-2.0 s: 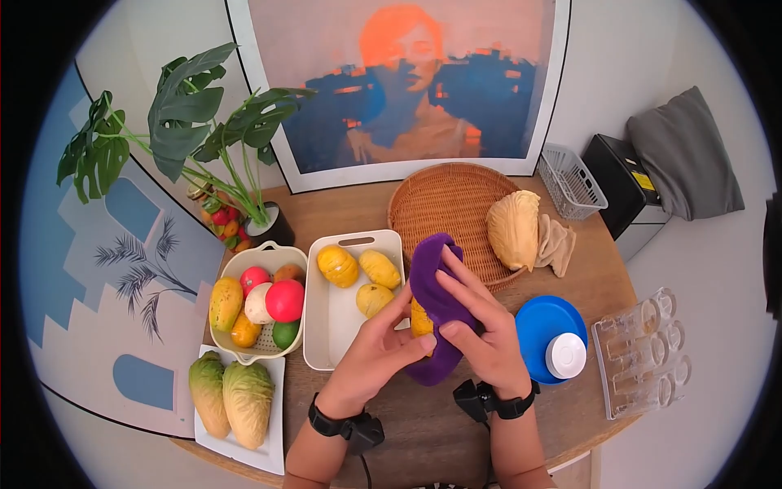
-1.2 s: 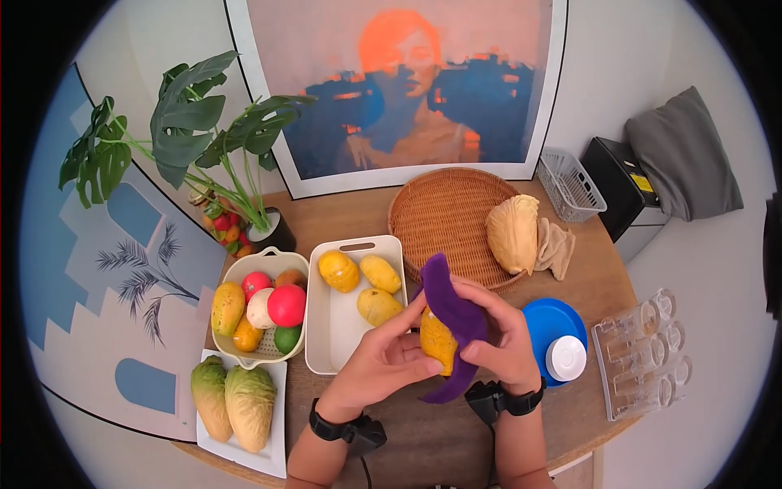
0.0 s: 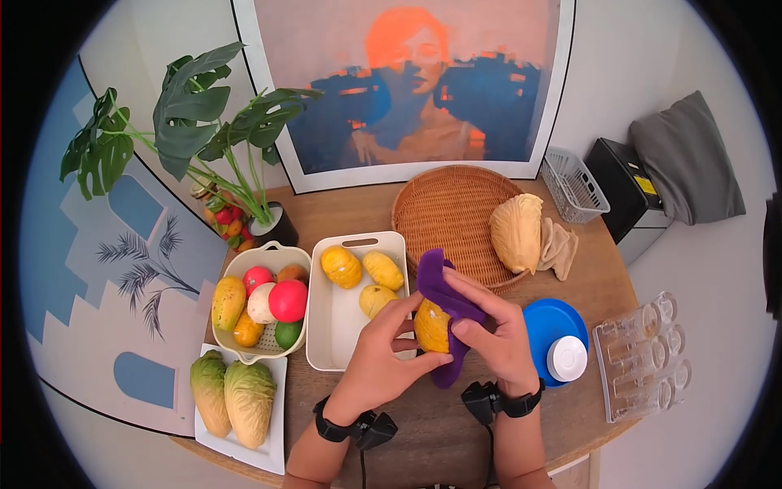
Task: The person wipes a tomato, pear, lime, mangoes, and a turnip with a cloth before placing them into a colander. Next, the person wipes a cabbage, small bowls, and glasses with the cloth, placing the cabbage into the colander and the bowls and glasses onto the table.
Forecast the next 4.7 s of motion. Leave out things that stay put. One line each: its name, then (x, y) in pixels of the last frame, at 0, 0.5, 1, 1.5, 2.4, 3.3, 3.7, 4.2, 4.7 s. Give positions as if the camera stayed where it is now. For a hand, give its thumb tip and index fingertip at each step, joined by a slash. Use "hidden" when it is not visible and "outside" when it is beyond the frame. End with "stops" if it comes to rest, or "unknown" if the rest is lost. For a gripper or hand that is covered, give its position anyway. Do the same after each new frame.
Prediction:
purple cloth: (450, 312) (446, 308) (452, 319) (456, 325) (446, 316) (433, 301) (441, 311) (449, 311) (452, 323)
deep yellow mango: (433, 326) (421, 314) (430, 329) (438, 341) (424, 331) (408, 301) (417, 311) (416, 299) (428, 321)
left hand: (446, 357)/(425, 294) (429, 339)/(410, 276) (442, 367)/(425, 288) (444, 373)/(434, 302) (413, 333)/(419, 289) (393, 304)/(395, 280) (410, 325)/(411, 290) (410, 318)/(403, 288) (436, 348)/(422, 281)
right hand: (454, 325)/(446, 282) (439, 371)/(443, 277) (447, 364)/(447, 299) (458, 331)/(451, 302) (438, 370)/(441, 288) (430, 340)/(435, 271) (434, 358)/(444, 278) (436, 353)/(448, 283) (438, 381)/(447, 280)

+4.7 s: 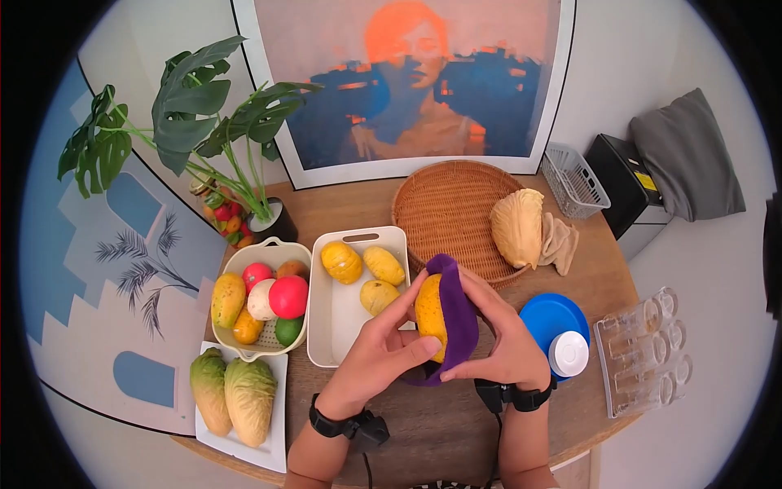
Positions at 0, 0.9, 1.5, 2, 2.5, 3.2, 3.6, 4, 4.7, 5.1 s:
purple cloth: (456, 318) (445, 315) (452, 320) (458, 314) (466, 326) (472, 328) (468, 330) (465, 327) (453, 313) (474, 323)
deep yellow mango: (431, 315) (404, 290) (417, 313) (427, 299) (427, 303) (436, 331) (428, 324) (430, 328) (420, 310) (437, 319)
left hand: (439, 343)/(425, 276) (404, 303)/(375, 266) (410, 322)/(402, 278) (435, 325)/(412, 271) (410, 317)/(410, 268) (432, 373)/(429, 287) (439, 361)/(425, 276) (433, 361)/(433, 287) (412, 316)/(414, 279) (417, 317)/(427, 285)
right hand: (442, 376)/(450, 274) (444, 330)/(446, 277) (443, 360)/(444, 283) (441, 348)/(454, 267) (460, 344)/(456, 294) (450, 372)/(453, 288) (448, 337)/(449, 291) (458, 321)/(453, 293) (437, 360)/(449, 268) (465, 320)/(467, 280)

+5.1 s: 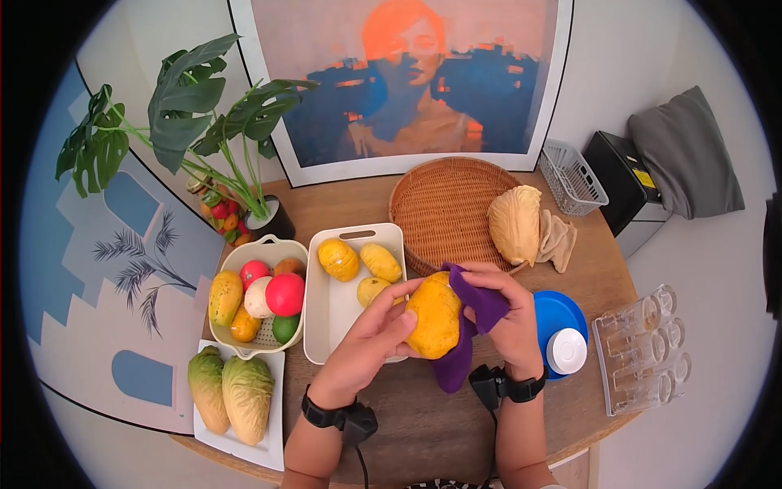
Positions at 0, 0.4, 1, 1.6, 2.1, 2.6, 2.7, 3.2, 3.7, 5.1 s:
purple cloth: (470, 320) (452, 313) (469, 331) (468, 331) (465, 324) (456, 324) (457, 324) (463, 326) (468, 327) (448, 289)
deep yellow mango: (433, 315) (419, 317) (437, 317) (443, 320) (435, 304) (436, 298) (439, 298) (439, 309) (440, 311) (417, 289)
left hand: (412, 314)/(423, 282) (416, 322)/(422, 282) (432, 330)/(426, 279) (436, 353)/(432, 288) (406, 308)/(415, 282) (431, 319)/(423, 278) (430, 322)/(423, 279) (435, 331)/(430, 281) (432, 329)/(425, 286) (404, 299)/(409, 277)
right hand: (461, 317)/(462, 277) (431, 361)/(442, 272) (463, 317)/(465, 278) (460, 317)/(463, 275) (446, 345)/(454, 254) (440, 344)/(454, 256) (441, 337)/(456, 255) (464, 290)/(462, 266) (472, 288)/(471, 275) (450, 323)/(447, 304)

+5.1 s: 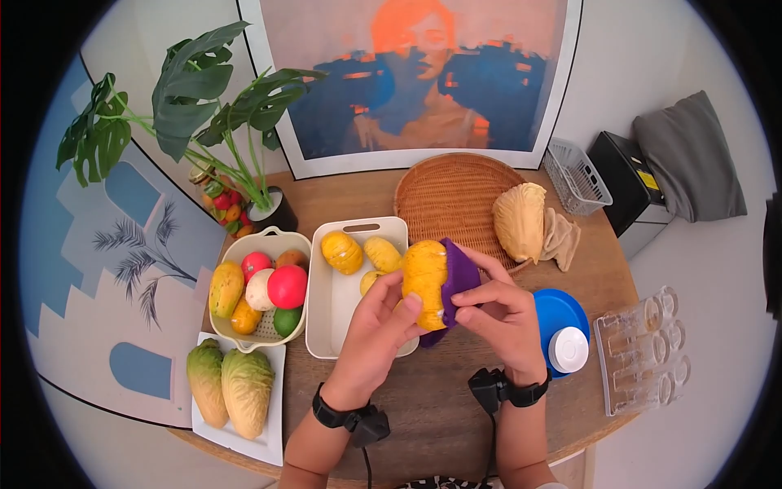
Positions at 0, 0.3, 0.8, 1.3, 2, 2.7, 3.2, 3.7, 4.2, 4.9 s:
purple cloth: (456, 284) (454, 282) (454, 279) (456, 284) (462, 284) (454, 280) (440, 298) (450, 293) (454, 290) (459, 294)
deep yellow mango: (424, 284) (417, 276) (430, 287) (428, 298) (432, 298) (419, 281) (329, 258) (226, 286) (248, 322) (248, 322)
pale yellow mango with a dark spot: (374, 285) (374, 285) (374, 285) (374, 285) (374, 285) (374, 285) (374, 285) (374, 285) (374, 285) (387, 298)
left hand: (411, 293)/(415, 271) (397, 286)/(413, 268) (427, 308)/(422, 274) (426, 330)/(434, 281) (437, 336)/(422, 260) (396, 283)/(409, 268) (333, 289)/(315, 237) (229, 295)/(204, 273) (297, 281)/(288, 267) (376, 325)/(368, 293)
right hand: (457, 318)/(454, 299) (447, 327)/(449, 308) (450, 307)/(446, 265) (463, 299)/(457, 262) (460, 302)/(455, 264) (439, 324)/(444, 272) (446, 301)/(447, 277) (477, 282)/(481, 259) stops

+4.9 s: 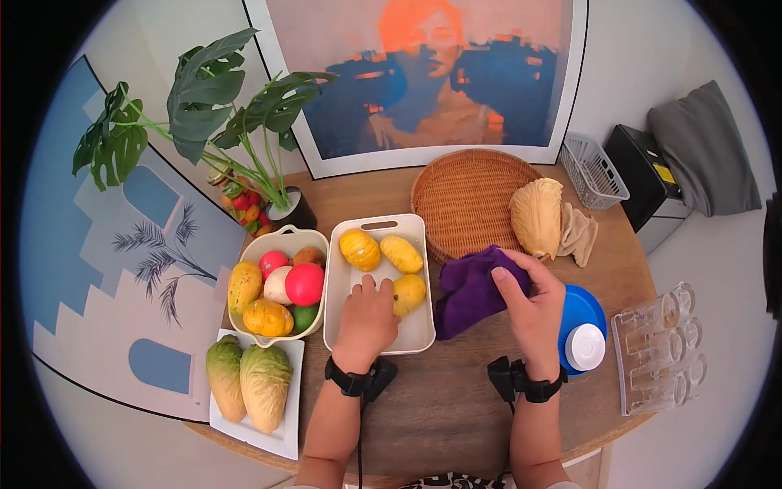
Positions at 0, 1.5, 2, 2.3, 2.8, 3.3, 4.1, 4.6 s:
purple cloth: (474, 290) (473, 266) (471, 268) (468, 269) (471, 268) (465, 266) (474, 266) (473, 262)
pale yellow mango with a dark spot: (404, 295) (487, 309) (450, 296) (447, 291) (491, 309) (437, 283) (446, 279) (458, 291)
left hand: (394, 321)/(386, 289) (474, 342)/(474, 293) (454, 324)/(449, 279) (444, 316)/(442, 275) (466, 344)/(483, 299) (463, 320)/(434, 260) (465, 321)/(432, 258) (442, 304)/(439, 267)
right hand: (496, 272)/(498, 250) (512, 273)/(493, 257) (460, 305)/(455, 271) (452, 307)/(450, 273) (507, 268)/(489, 260) (451, 306)/(445, 271) (468, 285)/(464, 254) (473, 281)/(466, 254)

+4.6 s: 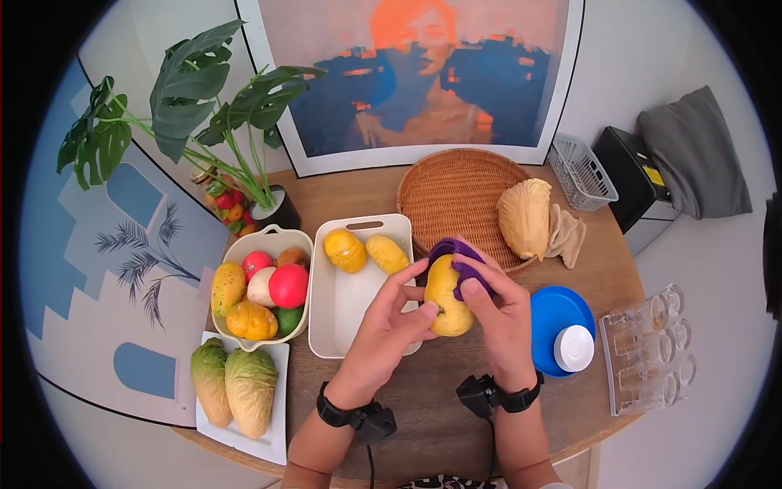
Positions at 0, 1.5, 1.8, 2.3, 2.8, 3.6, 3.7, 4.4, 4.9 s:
purple cloth: (462, 265) (442, 268) (459, 273) (447, 283) (453, 263) (456, 281) (464, 275) (448, 277) (459, 273)
pale yellow mango with a dark spot: (448, 297) (450, 308) (426, 287) (415, 284) (452, 302) (429, 288) (441, 295) (415, 278) (433, 291)
left hand: (430, 308)/(427, 270) (439, 338)/(458, 288) (424, 310)/(404, 251) (407, 295)/(403, 249) (454, 335)/(439, 266) (427, 308)/(411, 251) (443, 321)/(425, 256) (411, 296)/(398, 248) (436, 321)/(418, 256)
right hand: (462, 285)/(455, 257) (472, 278)/(453, 267) (456, 295)/(448, 260) (433, 334)/(436, 267) (463, 286)/(461, 255) (440, 316)/(444, 258) (451, 305)/(454, 253) (440, 322)/(434, 267) (446, 305)/(452, 251)

